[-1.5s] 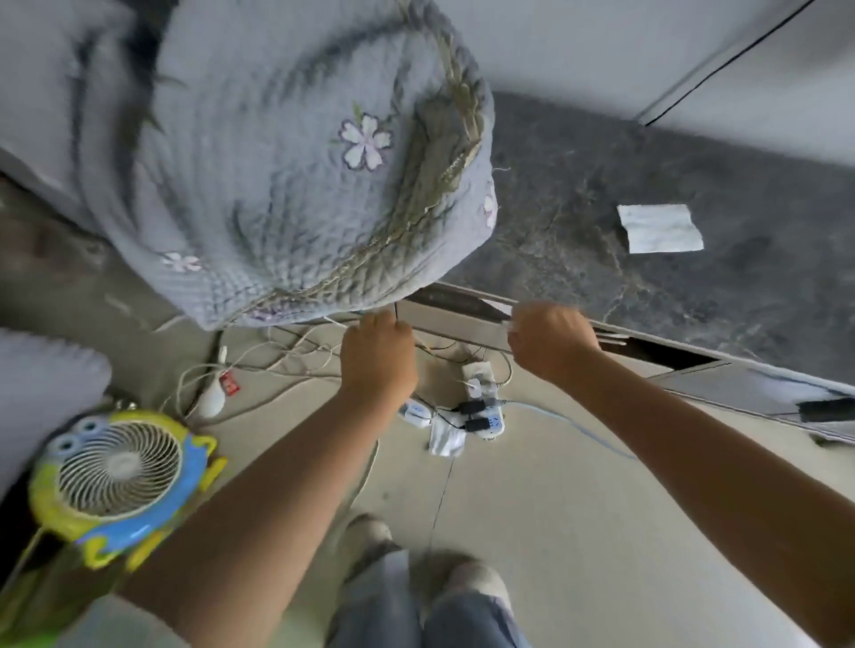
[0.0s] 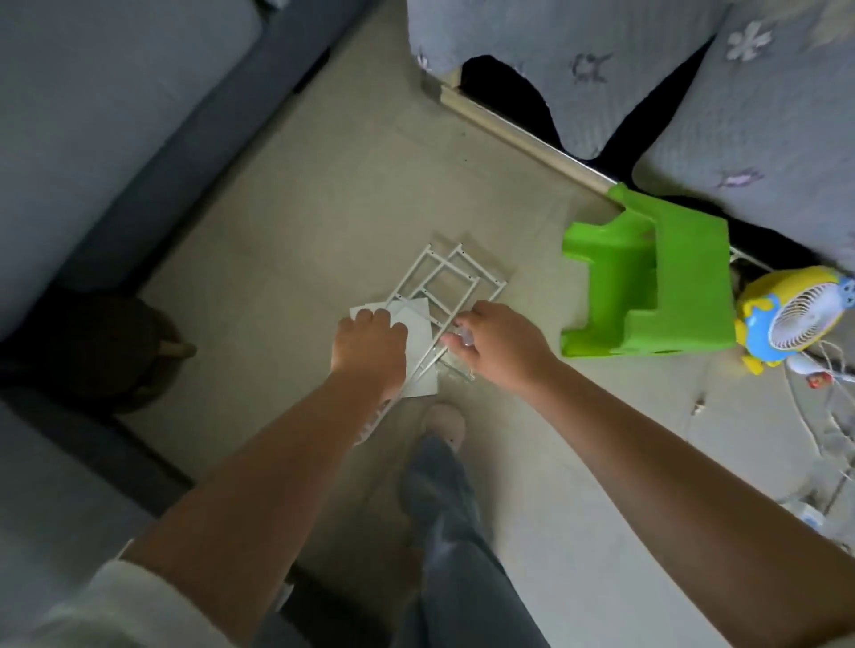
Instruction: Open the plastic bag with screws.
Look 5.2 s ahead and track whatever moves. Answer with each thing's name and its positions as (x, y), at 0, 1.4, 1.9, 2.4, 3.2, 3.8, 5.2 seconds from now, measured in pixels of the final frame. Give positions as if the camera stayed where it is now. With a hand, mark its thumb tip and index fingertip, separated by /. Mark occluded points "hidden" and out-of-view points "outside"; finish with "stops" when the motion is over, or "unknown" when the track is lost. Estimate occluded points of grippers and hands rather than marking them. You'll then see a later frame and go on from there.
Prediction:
thin clear-handled screwdrivers: (462, 334) (397, 121) (429, 158) (352, 247) (312, 334) (290, 348) (300, 337)
pair of white metal rack frames: (430, 314) (430, 314) (430, 314) (430, 314) (430, 314) (430, 314) (406, 331)
left hand: (392, 339)/(394, 323) (362, 63)/(362, 70) (433, 100)/(435, 106) (406, 200)/(412, 205) (391, 284)/(396, 297) (381, 292)/(387, 303) (404, 286)/(419, 297)
right hand: (439, 325)/(452, 321) (395, 105)/(397, 128) (437, 144)/(438, 161) (362, 238)/(369, 254) (314, 318)/(313, 318) (299, 330)/(297, 341) (371, 322)/(386, 332)

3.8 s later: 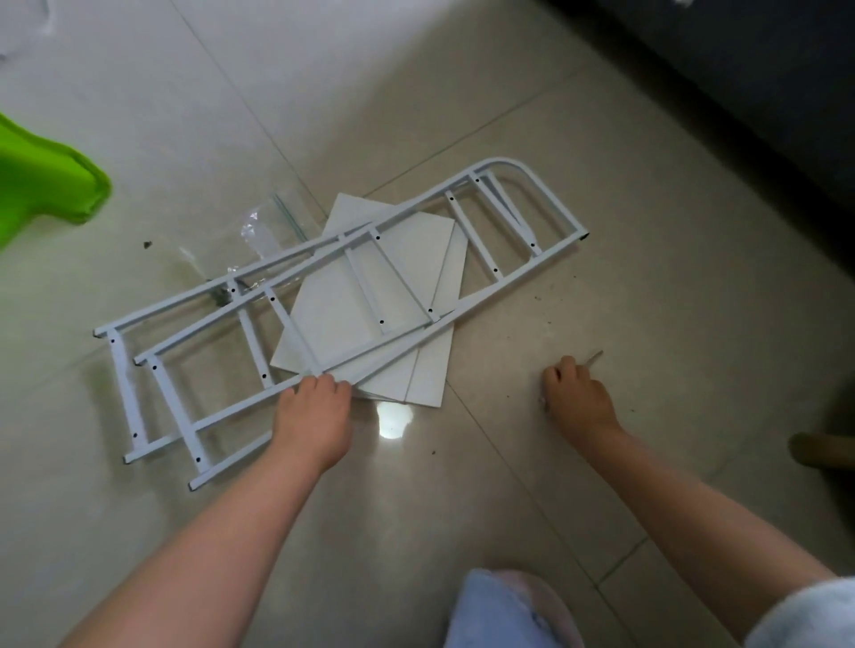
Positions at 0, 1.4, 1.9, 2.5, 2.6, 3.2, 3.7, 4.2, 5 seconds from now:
thin clear-handled screwdrivers: (577, 370) (553, 386) stops
pair of white metal rack frames: (347, 307) (338, 309) (326, 308) (326, 306) (326, 297) (326, 132) (338, 122) (326, 121) (326, 121)
stack of white shelf boards: (374, 299) (374, 299) (374, 299) (374, 299) (374, 299) (374, 299) (374, 299) (370, 304) (395, 311)
left hand: (341, 401)/(341, 379) (290, 410)/(273, 375) (211, 463)/(235, 444) (215, 418)/(236, 409) (214, 408)/(236, 399) (195, 189)/(201, 174) (242, 284)/(247, 275) (318, 323)/(294, 308) (350, 333)/(318, 320)
right hand: (551, 406)/(559, 384) (394, 354)/(373, 327) (364, 359)/(380, 353) (403, 366)/(385, 359) (398, 349)/(381, 345) (346, 153)/(345, 152) (352, 160)/(347, 154) (383, 208)/(385, 188) (416, 278)/(456, 245)

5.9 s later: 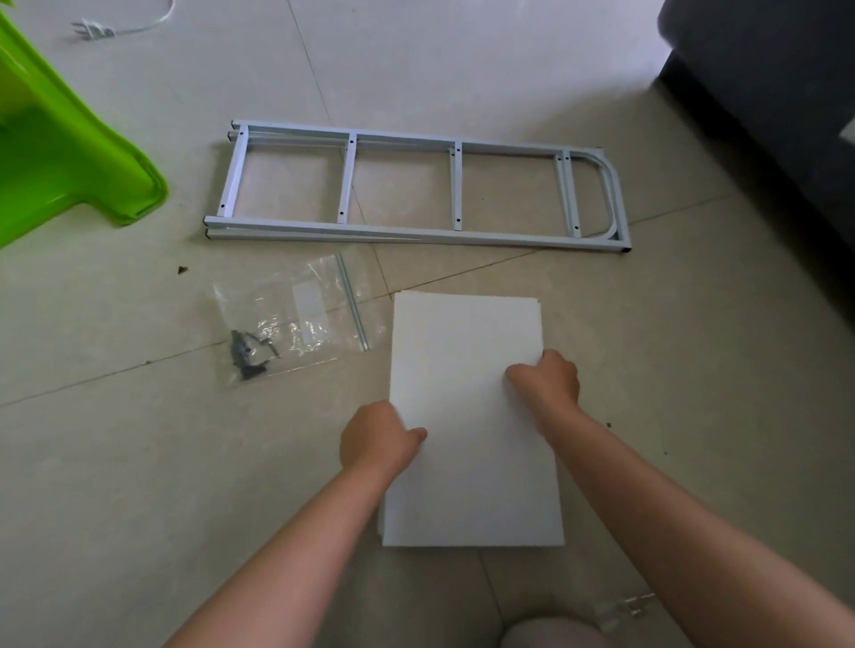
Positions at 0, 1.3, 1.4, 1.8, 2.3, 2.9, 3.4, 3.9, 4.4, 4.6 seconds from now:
thin clear-handled screwdrivers: (631, 607) (631, 607) (631, 607) (631, 607) (631, 607) (631, 607) (630, 626) (451, 386) (421, 357) (413, 361)
stack of white shelf boards: (470, 421) (652, 375) stops
clear zip plastic bag: (297, 318) (297, 318) (300, 314) (292, 318) (237, 441) (411, 544) (407, 504) (321, 452) (253, 446) (231, 453)
bunch of black screws: (250, 353) (250, 353) (254, 344) (256, 353) (231, 479) (346, 529) hidden hidden hidden hidden
left hand: (420, 422)/(392, 420) (293, 395)/(291, 367) (249, 428)/(248, 414) (146, 488)/(145, 451) (188, 455)/(205, 429) (338, 596)/(353, 532) (362, 610)/(378, 573) (296, 494)/(295, 473) (235, 490)/(251, 477) (212, 501)/(229, 489)
right hand: (518, 373)/(532, 366) (382, 342)/(379, 306) (343, 349)/(337, 300) (341, 353)/(337, 351) (251, 449)/(259, 447) (506, 628)/(499, 592) (590, 603)/(587, 576) (462, 391)/(463, 378) (435, 362)/(445, 349) (420, 366)/(440, 347)

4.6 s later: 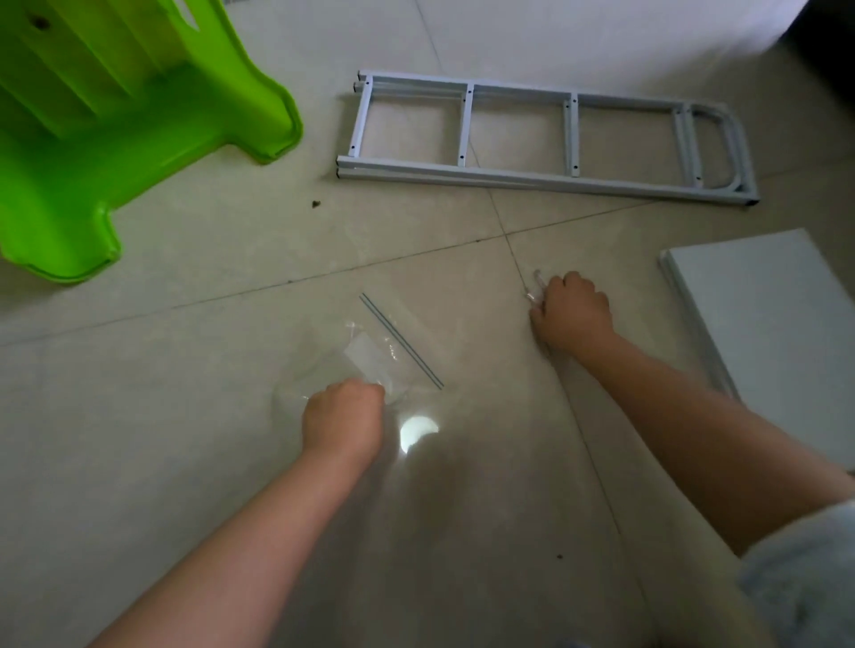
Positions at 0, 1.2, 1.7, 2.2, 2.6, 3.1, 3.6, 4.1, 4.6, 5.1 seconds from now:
thin clear-handled screwdrivers: (537, 290) hidden hidden hidden hidden (531, 333) stops
clear zip plastic bag: (367, 361) (233, 432) (240, 408) (230, 411) (250, 408) (261, 397) (264, 397) (264, 402) (265, 417) (278, 399)
bunch of black screws: hidden (201, 481) (224, 467) (224, 469) (251, 460) (265, 445) (256, 452) (254, 459) (246, 469) hidden
left hand: (360, 394)/(368, 391) (216, 416)/(226, 426) (204, 405)/(208, 405) (198, 377)/(169, 430) (221, 398)/(187, 429) (219, 377)/(229, 381) (235, 385)/(243, 382) (250, 373)/(260, 383) (250, 373)/(210, 429) (253, 390)/(266, 392)
right hand: (539, 299)/(556, 285) (292, 350)/(278, 352) (267, 306)/(288, 315) (272, 323)/(286, 332) (273, 317)/(297, 326) (297, 340)/(315, 344) (292, 351)/(295, 359) (281, 357)/(283, 379) (310, 380)/(308, 401) (306, 381)/(299, 402)

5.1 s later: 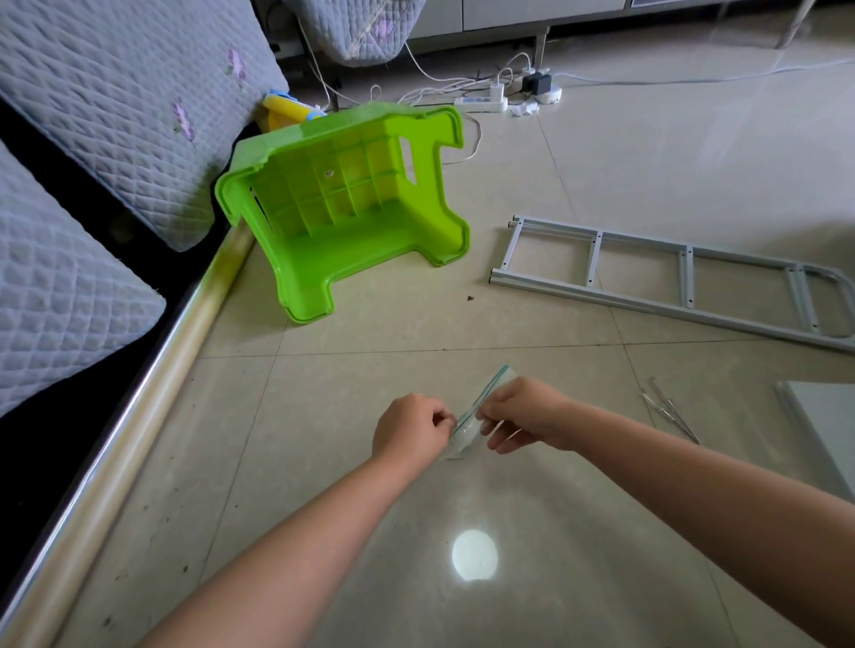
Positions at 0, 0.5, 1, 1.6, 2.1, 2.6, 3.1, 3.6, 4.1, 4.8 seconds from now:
clear zip plastic bag: (470, 414) (461, 419) (458, 435) (447, 424) (443, 428) (456, 434) (487, 440) (487, 450) (514, 443) (574, 459)
bunch of black screws: hidden hidden hidden (452, 449) (451, 458) (454, 467) (451, 484) (457, 483) (501, 476) (575, 449)
left hand: (447, 408)/(449, 414) (447, 411)/(448, 425) (447, 419)/(446, 435) (414, 402)/(410, 419) (422, 417)/(418, 409) (402, 410)/(402, 415) (465, 401)/(459, 419) (410, 447)/(418, 430) (462, 446)/(463, 452) (524, 428)/(520, 439)
right hand: (482, 411)/(481, 421) (471, 419)/(470, 423) (472, 431)/(461, 442) (469, 395)/(475, 413) (446, 414)/(458, 427) (512, 401)/(521, 406) (551, 404)/(538, 405) (502, 495)/(497, 476) (545, 479)/(551, 489) (611, 462)/(611, 464)

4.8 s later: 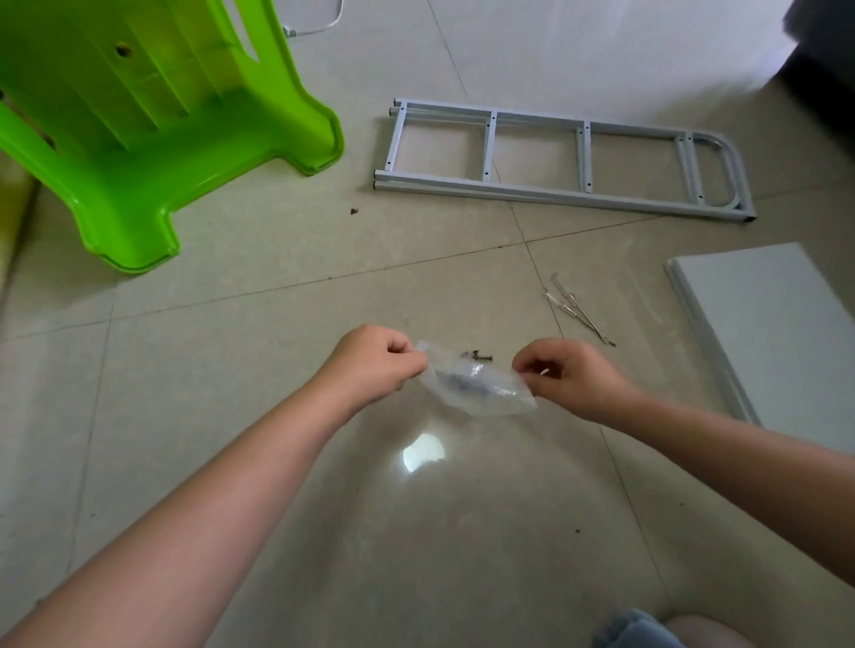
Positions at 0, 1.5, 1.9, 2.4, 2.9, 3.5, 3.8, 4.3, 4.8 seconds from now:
clear zip plastic bag: (474, 383) (471, 388) (467, 381) (466, 392) (461, 393) (448, 359) (452, 365) (625, 418) (629, 434)
bunch of black screws: (470, 378) (472, 347) stops
left hand: (416, 361)/(412, 375) (417, 353)/(409, 371) (421, 387)/(407, 404) (420, 388)/(407, 402) (406, 369)/(393, 395) (377, 345)/(378, 344) (388, 347)/(385, 358) (514, 383)/(518, 373) (482, 397)/(484, 390)
right hand: (515, 377)/(514, 381) (526, 392)/(526, 406) (507, 430)/(516, 445) (516, 429)/(514, 437) (516, 376)/(506, 363) (518, 388)/(504, 342) (526, 361)/(503, 351) (654, 472)/(642, 448) (573, 436)/(557, 362)

